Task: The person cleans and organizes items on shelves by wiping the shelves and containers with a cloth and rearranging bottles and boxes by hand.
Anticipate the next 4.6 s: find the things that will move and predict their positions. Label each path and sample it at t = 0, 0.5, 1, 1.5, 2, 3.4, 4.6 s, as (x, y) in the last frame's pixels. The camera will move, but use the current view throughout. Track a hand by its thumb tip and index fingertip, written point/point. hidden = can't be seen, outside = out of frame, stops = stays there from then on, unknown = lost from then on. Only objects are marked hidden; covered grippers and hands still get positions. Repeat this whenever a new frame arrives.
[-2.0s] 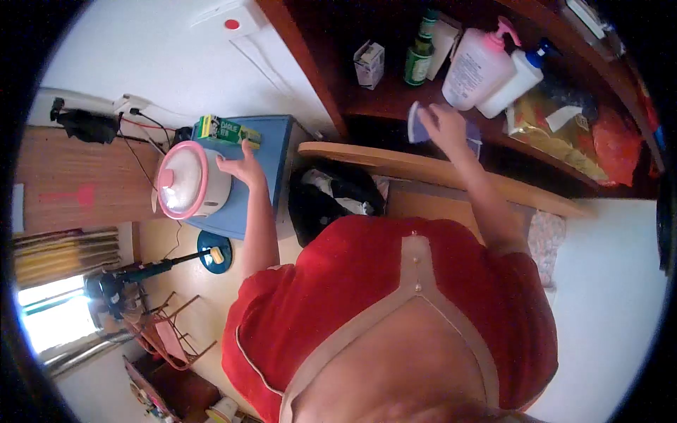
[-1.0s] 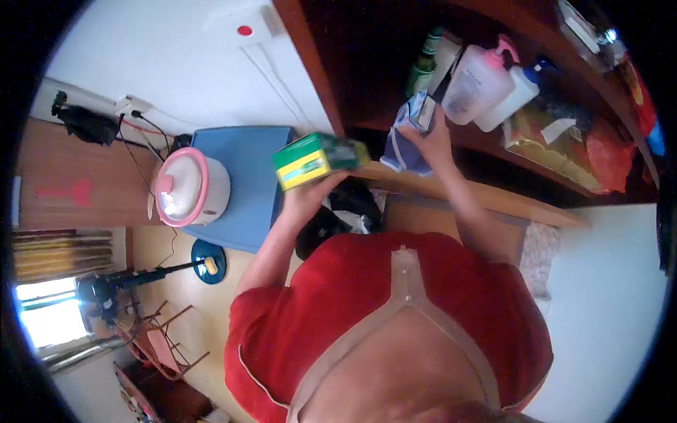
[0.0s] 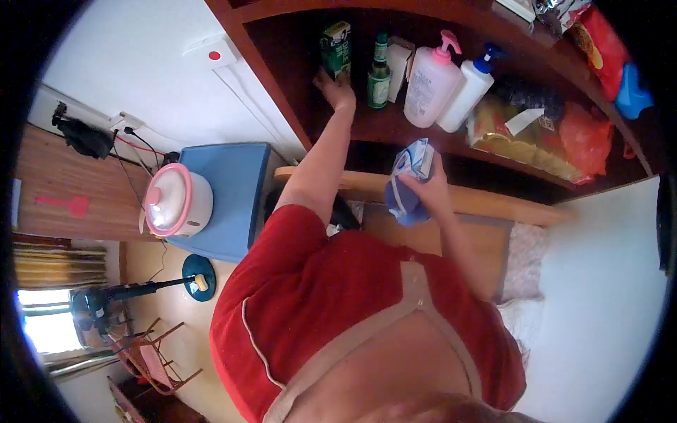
small white and blue carton: (417, 161) (410, 158) (415, 160) (418, 161) (412, 159) (362, 108) (347, 97)
purple cloth with white trim: (406, 199) (401, 195) (406, 198) (409, 196) (404, 197) (365, 158) (340, 146)
left hand: (342, 75)/(318, 67) (353, 77)/(326, 84) (349, 81)/(321, 84) (346, 74)/(325, 78) (349, 81)/(321, 77) (338, 84)/(318, 78) (342, 65)/(334, 39)
right hand: (403, 177)/(424, 149) (398, 175)/(416, 150) (403, 177)/(420, 153) (406, 176)/(423, 152) (400, 174)/(419, 149) (349, 118)/(374, 105) (329, 106)/(354, 93)

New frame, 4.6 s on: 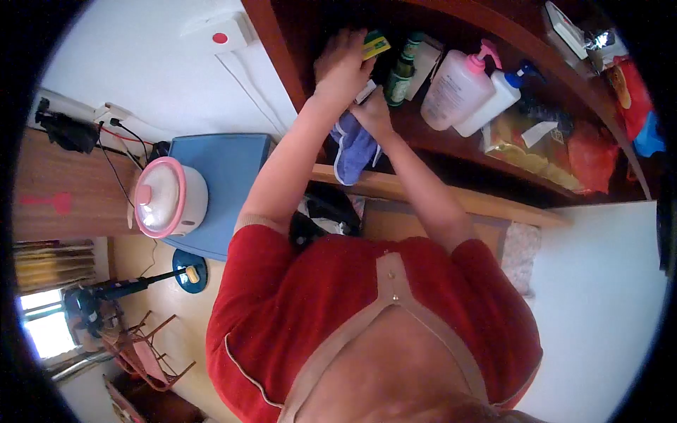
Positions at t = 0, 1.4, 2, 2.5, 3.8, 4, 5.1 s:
green and yellow toothpaste box: (369, 45) (360, 47) (345, 42) (346, 37) (352, 32) stops
small white and blue carton: (365, 93) (398, 121) (398, 121) hidden (339, 71) stops
purple cloth with white trim: (353, 145) (408, 165) (408, 172) hidden (357, 142) (361, 138) (389, 132)
left hand: (369, 60)/(364, 30) (362, 85)/(350, 65) (355, 75)/(343, 65) (365, 66)/(338, 63) (351, 75)/(330, 56) (349, 83)/(341, 60) (344, 94)/(340, 85)
right hand: (344, 101)/(371, 88) (391, 129)/(409, 115) (389, 130)/(408, 117) unknown

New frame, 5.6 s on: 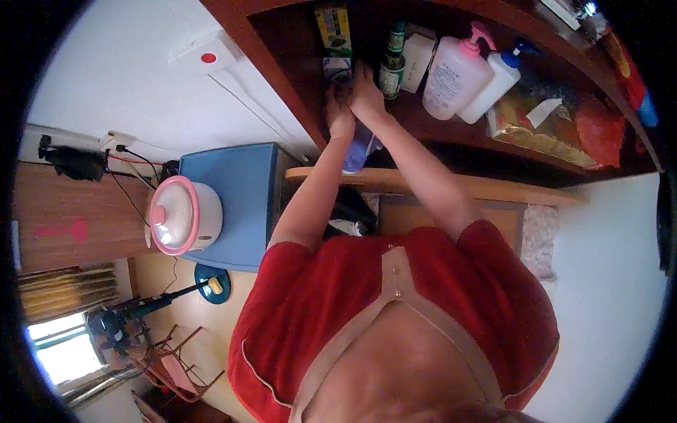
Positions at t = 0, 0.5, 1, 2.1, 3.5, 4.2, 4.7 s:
purple cloth with white trim: (361, 148) (361, 148) (361, 148) (361, 148) (391, 127) (340, 110) (449, 145)
green glass bottle: (392, 65) (388, 59) (361, 46) stops
plain white cardboard box: (417, 59) (417, 59) (417, 59) (391, 51) stops
left hand: (345, 92)/(337, 83) (348, 88)/(343, 81) (349, 93)/(345, 87) (352, 93)/(342, 82) (351, 94)/(341, 83) (330, 124)/(333, 116) (313, 92)/(288, 86)
right hand: (346, 83)/(360, 65) (378, 84)/(400, 76) (358, 71)/(375, 62) (376, 78)/(407, 66) (399, 76)/(416, 63) (336, 129)/(334, 115) (449, 127)/(472, 124)

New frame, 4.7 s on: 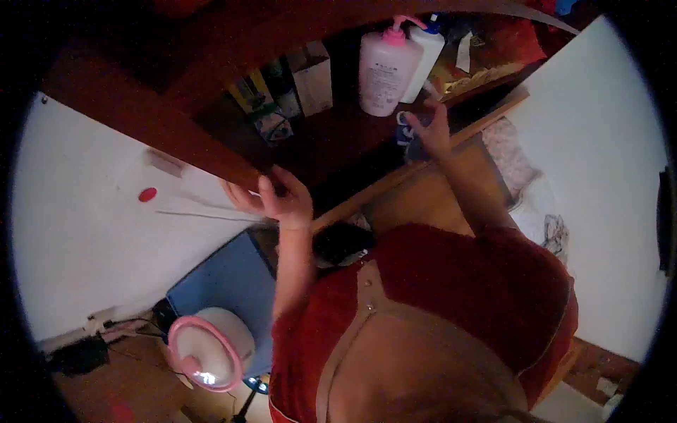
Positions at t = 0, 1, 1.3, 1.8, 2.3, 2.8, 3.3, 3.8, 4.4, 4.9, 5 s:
purple cloth with white trim: (414, 135) (395, 169) (560, 202) (587, 31) hidden hidden hidden hidden (604, 267) (594, 211) (573, 301)
red jar with black lid: hidden outside outside outside outside outside outside (425, 31) (467, 121) (475, 145) (475, 144)
left hand: (278, 166)/(259, 177) (370, 113)/(352, 97) (386, 79)/(378, 69) (358, 157)/(351, 138) (337, 93)/(354, 18) (310, 158)/(285, 115) (271, 147)/(263, 130) (295, 82)/(334, 47) (484, 148)/(485, 126) (451, 160)/(473, 120) (467, 157)/(460, 117)
right hand: (405, 119)/(420, 104) (394, 144)/(400, 134) (533, 91)/(511, 78) outside outside unknown

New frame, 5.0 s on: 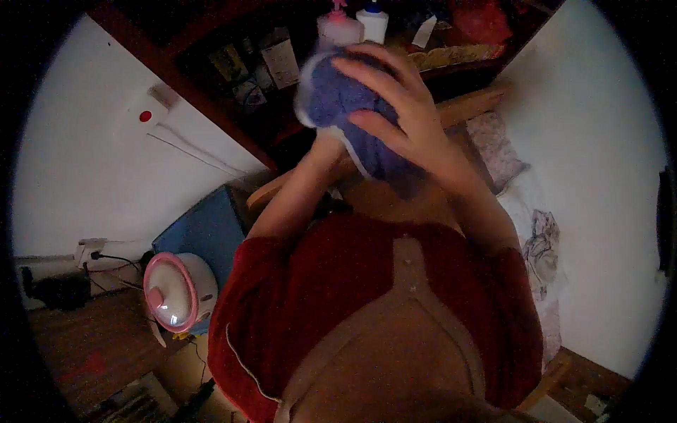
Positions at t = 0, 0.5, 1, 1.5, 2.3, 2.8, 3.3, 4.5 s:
purple cloth with white trim: (349, 111) (426, 110) outside (239, 29) (345, 56) (507, 118) (487, 188) (474, 155)
red jar with black lid: (362, 75) (356, 67) (244, 64) (178, 90) (297, 62) (413, 66) (458, 99) (414, 120)
left hand: (345, 82)/(355, 61) (336, 73)/(350, 55) (268, 65)/(211, 52) (185, 83)/(147, 92) (328, 41)/(312, 21) (467, 89)/(437, 34) (493, 129)/(494, 81) (458, 131)/(445, 80)
right hand: (364, 102)/(368, 59) (413, 49)/(401, 36) outside (180, 12)/(183, 1) (361, 63)/(351, 21) (540, 99)/(517, 62) (528, 123)/(507, 97) (511, 115)/(495, 105)

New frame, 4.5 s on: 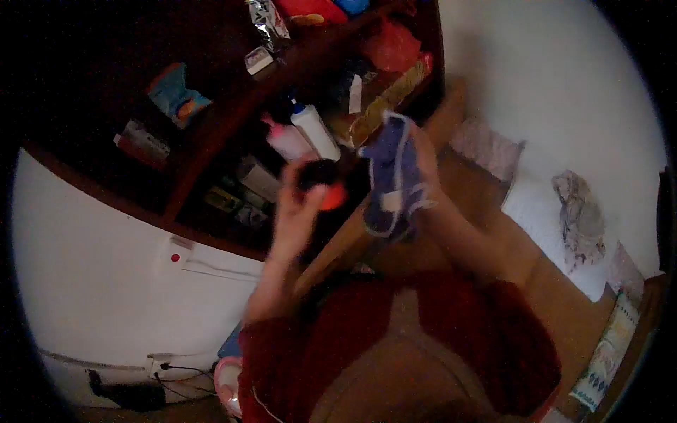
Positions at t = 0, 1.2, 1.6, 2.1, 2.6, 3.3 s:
purple cloth with white trim: (392, 178) (263, 129) (230, 174) (344, 63) (388, 35) (430, 13)
red jar with black lid: (320, 184) (159, 163) (162, 164) (166, 164) (166, 164) hidden
left hand: (317, 181)/(302, 153) (145, 156)/(136, 152) (135, 167)/(139, 148) (270, 95)/(266, 57) (266, 101)/(273, 60) (268, 102)/(279, 60)
right hand: (399, 126)/(388, 127) (248, 139)/(240, 118) (189, 209)/(175, 201) (325, 66)/(322, 57) (385, 25)/(390, 11) outside

